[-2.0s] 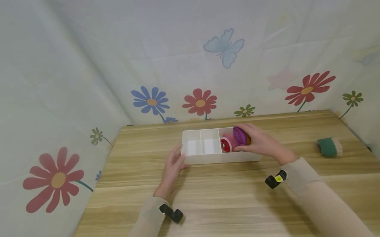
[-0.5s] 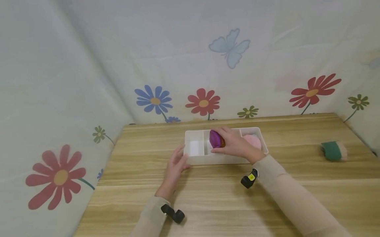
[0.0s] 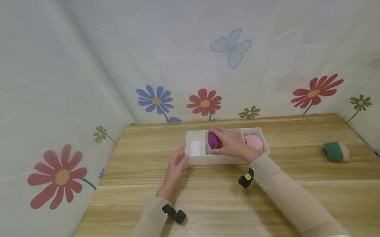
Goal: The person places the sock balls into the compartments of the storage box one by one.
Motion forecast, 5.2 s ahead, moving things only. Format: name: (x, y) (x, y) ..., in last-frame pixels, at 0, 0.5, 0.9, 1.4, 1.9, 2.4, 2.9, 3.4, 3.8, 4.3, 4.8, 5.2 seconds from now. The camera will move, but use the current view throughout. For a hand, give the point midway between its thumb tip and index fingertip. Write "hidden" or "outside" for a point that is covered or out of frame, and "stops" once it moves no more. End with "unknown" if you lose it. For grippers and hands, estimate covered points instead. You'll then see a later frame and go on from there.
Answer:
right hand: (205, 141) (206, 142) (211, 141) (219, 140) (231, 142) (241, 141) (251, 141) (263, 143) (274, 144) (290, 146) (307, 148) (315, 146)

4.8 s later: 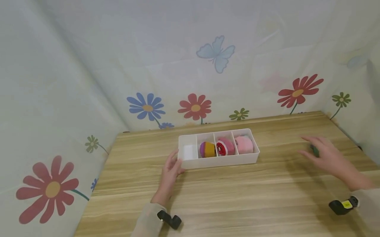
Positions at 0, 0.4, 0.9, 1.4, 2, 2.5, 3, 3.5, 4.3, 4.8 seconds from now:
green and beige sock ball: (316, 150) (316, 150) (316, 150) (316, 150) (319, 147) (320, 147) (319, 146) (318, 146) (306, 144) (301, 144)
right hand: (294, 145) (302, 143) (308, 141) (310, 142) (311, 145) (309, 146) (308, 146) (308, 145) (296, 143) (290, 143)

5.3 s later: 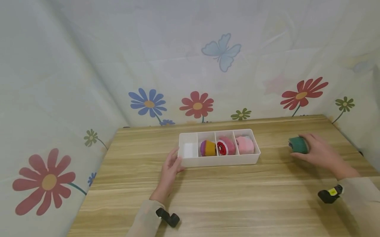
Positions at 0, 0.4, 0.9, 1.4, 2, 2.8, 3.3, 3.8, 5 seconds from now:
green and beige sock ball: (300, 145) (297, 144) (290, 142) (282, 140) (275, 137) (266, 134) (256, 133) (247, 132) (228, 135)
right hand: (288, 144) (285, 143) (278, 141) (270, 139) (265, 136) (256, 134) (246, 133) (238, 132) (219, 135)

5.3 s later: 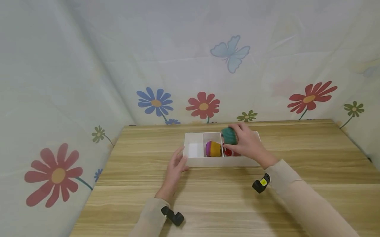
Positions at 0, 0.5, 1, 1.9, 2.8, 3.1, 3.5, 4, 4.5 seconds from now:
green and beige sock ball: (231, 136) (224, 138) (217, 140) (205, 140) (195, 141) (195, 142) (193, 142) (192, 144) (192, 147)
right hand: (221, 136) (215, 138) (208, 140) (197, 140) (188, 141) (187, 141) (186, 141) stops

